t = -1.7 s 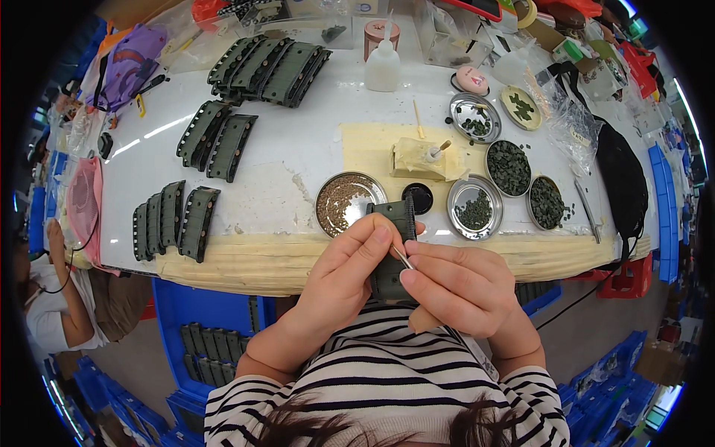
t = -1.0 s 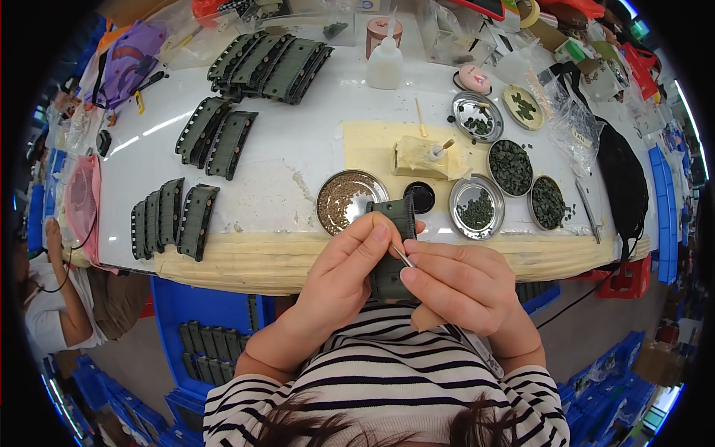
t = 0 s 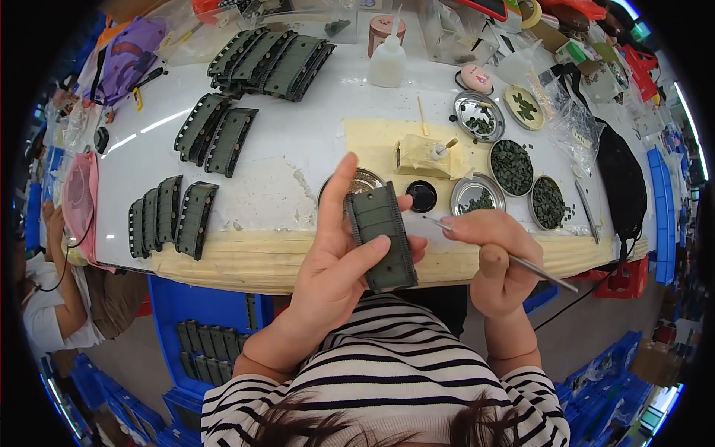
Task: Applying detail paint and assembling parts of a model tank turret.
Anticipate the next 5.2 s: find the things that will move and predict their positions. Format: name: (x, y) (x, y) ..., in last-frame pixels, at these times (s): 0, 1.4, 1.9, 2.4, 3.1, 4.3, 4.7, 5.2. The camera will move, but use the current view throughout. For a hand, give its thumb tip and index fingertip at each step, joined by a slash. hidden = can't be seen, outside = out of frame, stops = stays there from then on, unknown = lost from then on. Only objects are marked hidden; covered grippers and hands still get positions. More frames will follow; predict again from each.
green camouflage model tank hull: (381, 237) (339, 227) (341, 229) (341, 229) (341, 229) (350, 231) (355, 227) (361, 225)
metal tweezers: (505, 255) (489, 261) (485, 255) (483, 254) (478, 263) (476, 296) stops
left hand: (380, 231)/(381, 179) (335, 216)/(333, 188) (337, 217)/(337, 190) unknown
right hand: (468, 240)/(458, 229) (448, 260)/(435, 246) (440, 254)/(424, 241) (434, 253)/(422, 240) (429, 261)/(422, 246) (429, 300)/(421, 266) (437, 310)/(431, 267) (419, 296)/(430, 260)

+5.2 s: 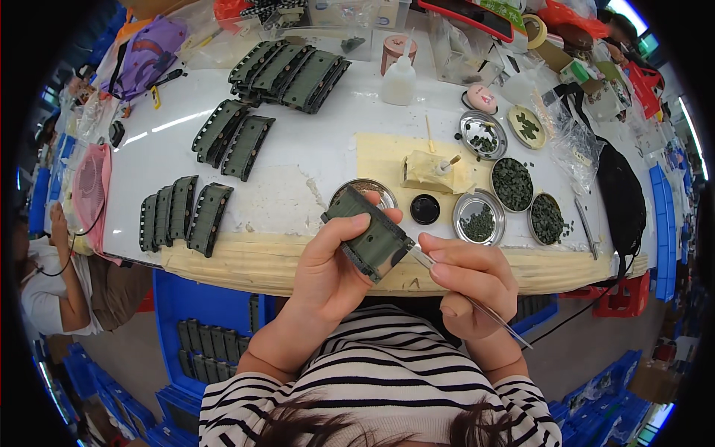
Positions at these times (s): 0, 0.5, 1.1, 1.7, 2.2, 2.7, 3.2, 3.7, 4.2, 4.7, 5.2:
green camouflage model tank hull: (368, 232) (369, 235) (370, 238) (372, 231) (363, 227) (365, 210) (358, 198) (358, 206) (358, 208) (358, 211) (357, 215)
right hand: (419, 300)/(431, 265) (415, 297)/(422, 267) (425, 295)/(425, 272) (431, 312)/(434, 274) (423, 302)/(426, 274) (428, 313)/(441, 270) (415, 291)/(439, 255) (408, 276)/(423, 240) (407, 277)/(421, 244) (405, 276)/(421, 244) (403, 277)/(418, 254)

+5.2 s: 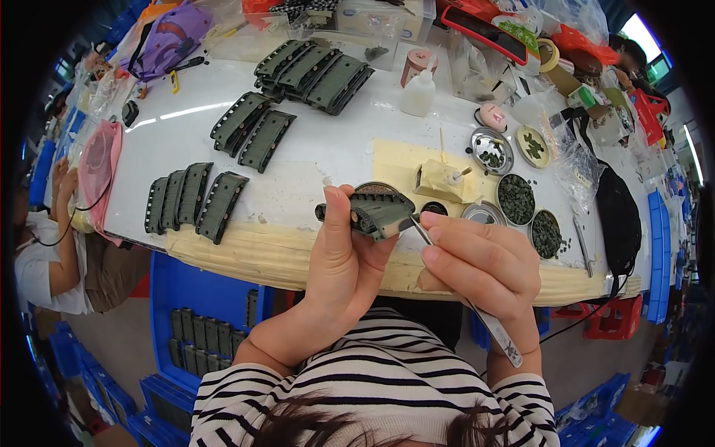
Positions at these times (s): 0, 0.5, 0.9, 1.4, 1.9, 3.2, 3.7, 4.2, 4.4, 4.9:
green camouflage model tank hull: (374, 213) (370, 212) (361, 217) (365, 220) (366, 221) (345, 198) (312, 194) (305, 197) (321, 206) (375, 236)
metal tweezers: (469, 299) (493, 312) (467, 320) (465, 320) (464, 316) (489, 277) (429, 225) (424, 221) (451, 224) (464, 250)
left hand: (310, 191)/(359, 188) (326, 185)/(364, 157) (344, 219)/(353, 138) (351, 224)/(361, 141) (351, 219)/(365, 146) (285, 173)/(339, 162) (316, 189)/(315, 162) (305, 191)/(310, 168) (328, 201)/(339, 202) (376, 214)/(380, 245)
right hand: (415, 274)/(432, 252) (451, 341)/(461, 278) (409, 318)/(429, 284) (408, 315)/(428, 279) (410, 312)/(427, 279) (436, 265)/(444, 243) (395, 222)/(397, 215) (391, 215)/(394, 209) (414, 216)/(407, 210) (418, 250)/(411, 231)

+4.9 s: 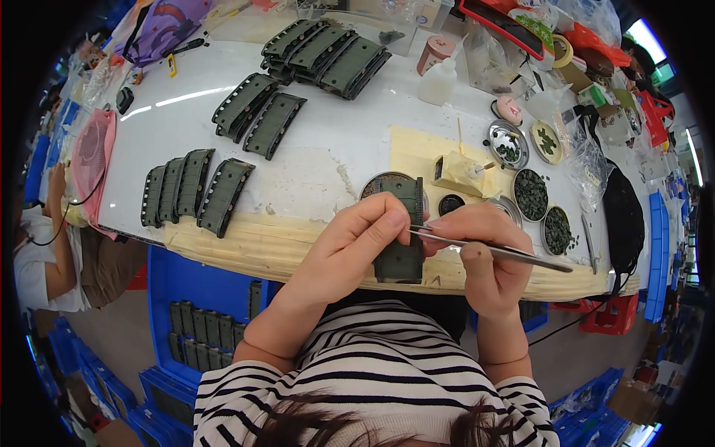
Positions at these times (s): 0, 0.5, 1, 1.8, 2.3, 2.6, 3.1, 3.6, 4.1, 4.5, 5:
green camouflage model tank hull: (399, 231) (409, 242) (409, 242) (373, 206) (362, 213) (361, 206) (384, 205) stops
metal tweezers: (492, 249) (488, 278) (487, 278) (515, 233) (505, 233) (500, 238) (498, 278) (495, 278) (493, 276) (490, 278) (486, 296)
left hand: (401, 209)/(402, 241) (400, 211)/(403, 248) (401, 209)/(399, 248) (377, 213)/(362, 154) (355, 201)/(352, 171) (343, 193)/(354, 167) (365, 189)/(376, 170) unknown
right hand: (445, 248)/(438, 228) (430, 285)/(433, 246) (429, 286)/(432, 246) (490, 215)/(482, 213) (477, 217)/(474, 212) (473, 221)/(472, 216) (469, 269)/(449, 251) (462, 263)/(447, 248) (460, 264)/(447, 247) (452, 263)/(444, 249) (441, 283)/(442, 262)

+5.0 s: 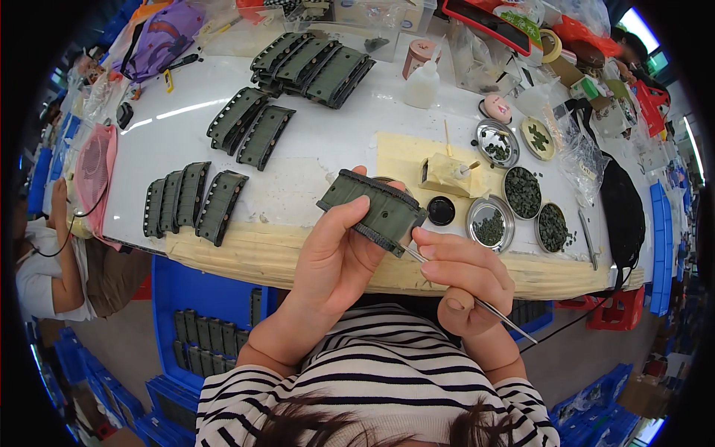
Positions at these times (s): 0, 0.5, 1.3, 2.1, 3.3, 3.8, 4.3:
green camouflage model tank hull: (372, 210) (379, 207) (388, 183) (393, 179) (436, 309) (418, 289) (407, 272)
metal tweezers: (471, 296) (481, 302) (479, 334) (479, 330) (505, 301) hidden hidden
left hand: (352, 198)/(368, 170) (340, 179)/(372, 155) (328, 148)/(396, 175) (334, 148)/(404, 170) (382, 278)/(429, 239) (415, 313)/(438, 269) (407, 290)/(423, 245)
right hand: (427, 285)/(425, 263) (435, 306)/(443, 275) (432, 356)/(438, 304) (445, 326)/(444, 304) (449, 343)/(496, 311) (572, 189)/(568, 179) (539, 174)/(543, 172)

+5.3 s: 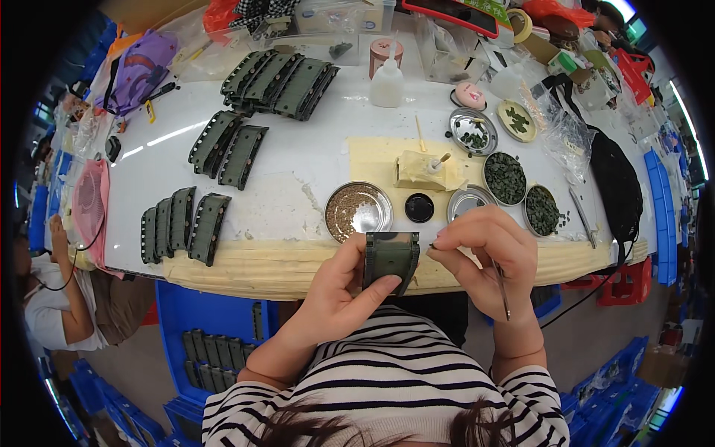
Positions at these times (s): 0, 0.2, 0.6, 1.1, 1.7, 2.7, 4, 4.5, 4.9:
metal tweezers: (499, 279) (490, 284) (471, 297) (473, 302) (473, 294) (566, 238) hidden (501, 295) (483, 296)
tiny dark green plastic part: (432, 246) (427, 241) (419, 239) (419, 244) (422, 240) hidden hidden hidden hidden
left hand: (391, 280)/(394, 241) (392, 284)/(397, 243) (392, 284)/(396, 249) (392, 289)/(397, 250) (395, 287)/(398, 250) (392, 280)/(393, 237) (390, 272)/(391, 232) (405, 280)/(404, 228) (398, 275)/(410, 217)
right hand: (438, 251)/(444, 237) (433, 250)/(438, 233) (431, 256)/(433, 234) (438, 264)/(430, 240) (434, 254)/(433, 236) (532, 201)/(535, 194) (580, 190)/(580, 190) (444, 251)/(444, 234) (429, 250)/(438, 234)

